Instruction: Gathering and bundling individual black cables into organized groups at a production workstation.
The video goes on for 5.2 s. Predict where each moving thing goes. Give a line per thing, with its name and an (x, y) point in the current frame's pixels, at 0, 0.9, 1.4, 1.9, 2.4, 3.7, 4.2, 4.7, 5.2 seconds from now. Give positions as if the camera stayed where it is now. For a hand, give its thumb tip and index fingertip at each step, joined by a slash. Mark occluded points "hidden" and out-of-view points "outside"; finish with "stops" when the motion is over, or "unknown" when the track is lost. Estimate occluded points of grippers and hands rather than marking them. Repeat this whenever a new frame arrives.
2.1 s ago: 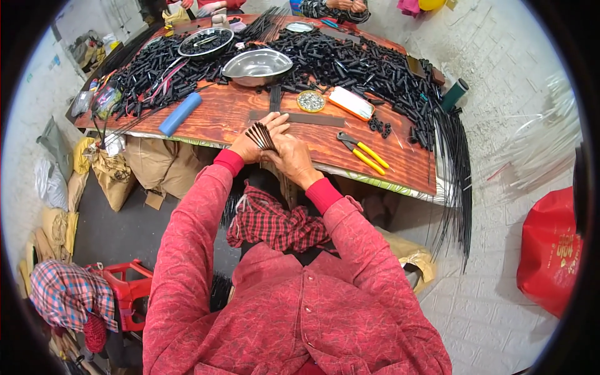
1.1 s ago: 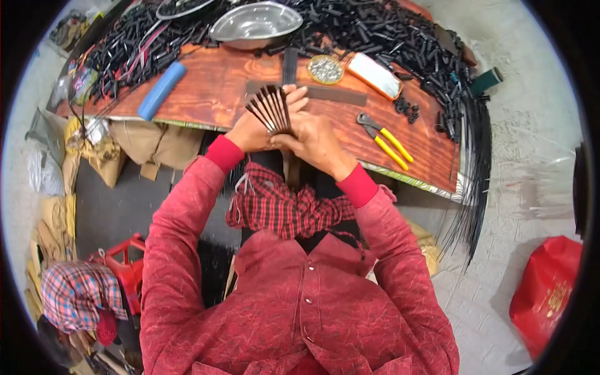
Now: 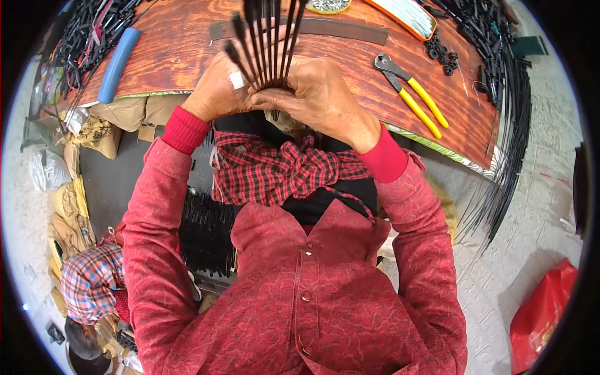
bundle of thin black rods: (270, 66) (247, 68) (246, 65) (261, 75) (270, 62) (259, 89) (257, 88) (242, 93) (240, 106)
left hand: (275, 98)/(287, 49) (285, 99)/(299, 46) (280, 97)/(296, 44) (280, 98)/(294, 40) (259, 100)/(259, 7) (244, 63)/(259, 42) (244, 70)/(259, 47) (263, 57)/(277, 28) (264, 61)/(274, 25)
right hand: (261, 95)/(258, 83) (255, 97)/(255, 78) (254, 96)/(251, 74) (255, 103)/(254, 85) (259, 94)/(265, 80) (394, 2)/(395, 1) (398, 1)/(400, 1) (375, 26)/outside (369, 33)/outside

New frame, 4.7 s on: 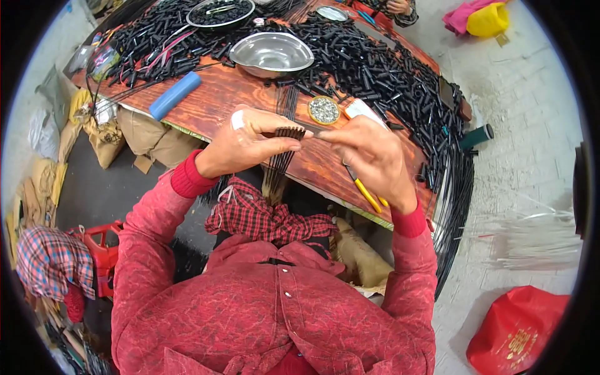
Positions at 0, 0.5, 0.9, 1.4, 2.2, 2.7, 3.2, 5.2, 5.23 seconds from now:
bundle of thin black rods: (280, 161) (277, 167) (278, 169) (279, 170) (282, 167) (285, 166) (289, 167) (291, 152) (292, 151)
left hand: (295, 148)/(304, 137) (296, 151)/(303, 135) (300, 155)/(308, 137) (301, 155)/(311, 139) (303, 155)/(307, 140) (305, 155)/(311, 137) (306, 159)/(314, 141) (286, 185)/(305, 147) (286, 185)/(305, 147)
right hand: (344, 144)/(330, 129) (340, 148)/(317, 131) (344, 148)/(325, 135) (331, 145)/(325, 137) (327, 146)/(314, 128) (342, 143)/(317, 130) (331, 146)/(316, 131) (277, 166)/(278, 151) (278, 166)/(279, 150)

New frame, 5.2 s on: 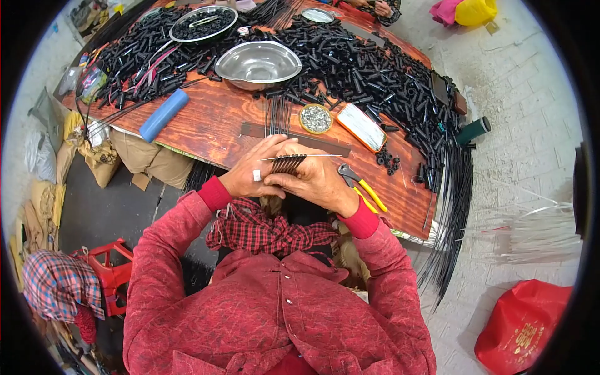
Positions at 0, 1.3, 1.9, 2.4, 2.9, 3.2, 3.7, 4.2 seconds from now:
bundle of thin black rods: (284, 166) (263, 198) (266, 199) (273, 189) (275, 189) (276, 188) (277, 189) hidden
thin metal wire pin: (300, 156) (271, 195) (267, 214) (260, 233) (268, 241) (281, 248) (291, 264) hidden
thin metal wire pin: hidden hidden hidden hidden hidden (356, 105) (290, 103) (289, 102)
left hand: (282, 199)/(297, 160) (284, 173)/(294, 144) (282, 172)/(295, 142) (269, 163)/(291, 142) (269, 167)/(292, 141) (270, 168)/(294, 142) (271, 172)/(294, 143) unknown
right hand: (270, 184)/(270, 168) (269, 199)/(262, 188) (275, 202)/(265, 187) (359, 122)/(360, 120) (364, 115)/(367, 116) (362, 103)/(361, 104) (302, 106)/(300, 104) (299, 105)/(296, 102)

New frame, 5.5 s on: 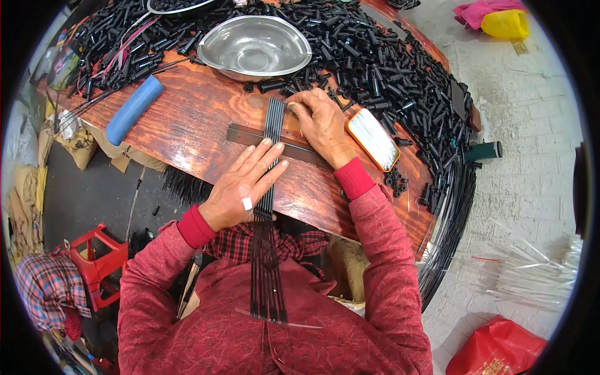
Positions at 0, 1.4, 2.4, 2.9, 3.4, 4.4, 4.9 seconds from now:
bundle of thin black rods: (263, 216) (262, 221) (264, 221) (264, 220) (265, 221) (260, 244) (259, 245)
thin metal wire pin: (277, 322) (274, 337) (277, 338) (280, 337) (279, 338) (270, 344) (265, 344)
thin metal wire pin: (284, 102) (272, 104) (269, 104) (269, 104) (267, 102) (268, 134) (268, 133)
left hand: (258, 194)/(287, 163) (264, 206)/(282, 171) (269, 210)/(283, 171) (258, 206)/(283, 172) (258, 204)/(285, 171) (265, 234)/(275, 200) (261, 231)/(277, 200)
right hand: (294, 104)/(295, 102) (289, 110)/(283, 104) (288, 106)/(277, 101) (289, 105)/(278, 101) (288, 110)/(263, 95) (365, 131)/(362, 124) (375, 128)/(377, 127)

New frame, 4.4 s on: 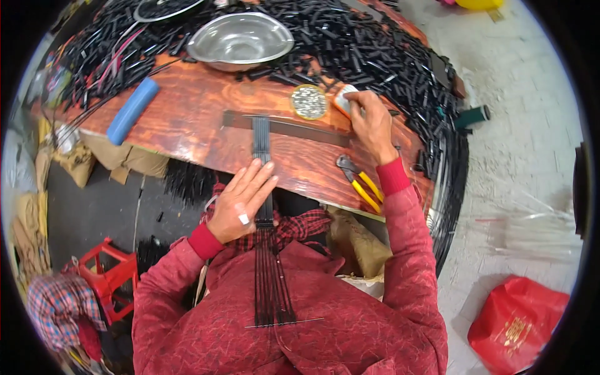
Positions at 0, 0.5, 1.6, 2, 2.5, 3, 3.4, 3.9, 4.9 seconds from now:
thin metal wire pin: hidden hidden (287, 105) (274, 109) (272, 112) (271, 112) stops
left hand: (269, 214)/(274, 177) (264, 211)/(276, 177) (253, 210)/(278, 178) (264, 213)/(279, 178) (255, 209)/(278, 178) stops
right hand: (351, 104)/(347, 98) (361, 102)/(363, 101) (306, 106)/(296, 103) (290, 109)/(279, 107) (290, 110)/(278, 108) (287, 109)/(278, 108) (286, 108)/(281, 107) (281, 108)/(281, 105) (277, 108)/(278, 103)

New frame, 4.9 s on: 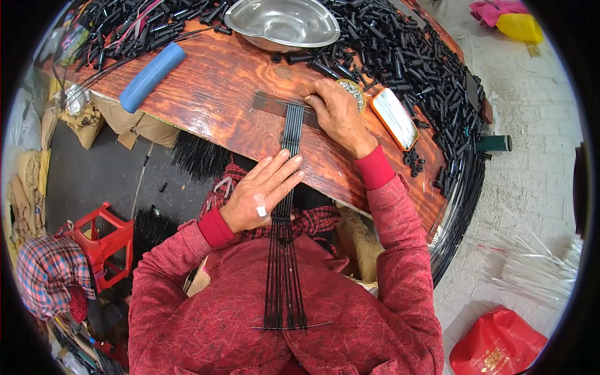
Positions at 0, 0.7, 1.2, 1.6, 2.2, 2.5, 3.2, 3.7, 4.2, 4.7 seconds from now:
bundle of thin black rods: (281, 219) (280, 217) (284, 205) (287, 189) (297, 171) (392, 176) (386, 176) (307, 238) (274, 245) (290, 198)
thin metal wire pin: (292, 327) (287, 321) (287, 313) (291, 231) (296, 178) (550, 96) (509, 89) hidden hidden hidden
thin metal wire pin: (292, 103) (292, 102) (293, 104) (298, 111) (311, 209) (318, 267) (307, 287) (241, 263) (235, 252) (247, 181)
thin metal wire pin: (300, 104) (297, 105) (296, 107) (299, 114) (315, 208) (322, 263) (311, 283) (247, 262) (240, 252) (253, 185)
left hand: (270, 201)/(302, 173) (272, 197)/(300, 170) (279, 192)/(301, 168) (260, 179)/(299, 167) (277, 116)/(310, 106) (288, 220)/(300, 220) (291, 257)/(292, 255) (246, 246)/(240, 240) (247, 251)/(242, 246) (266, 317)/(275, 301)
right hand: (310, 98)/(312, 93) (309, 96)/(306, 86) (286, 248)/(264, 237) (274, 236)/(277, 228) (297, 246)/(292, 229) (459, 186)/(434, 173) (427, 169)/(398, 161) (332, 254)/(343, 221) (278, 250)/(288, 261) (293, 205)/(294, 218)

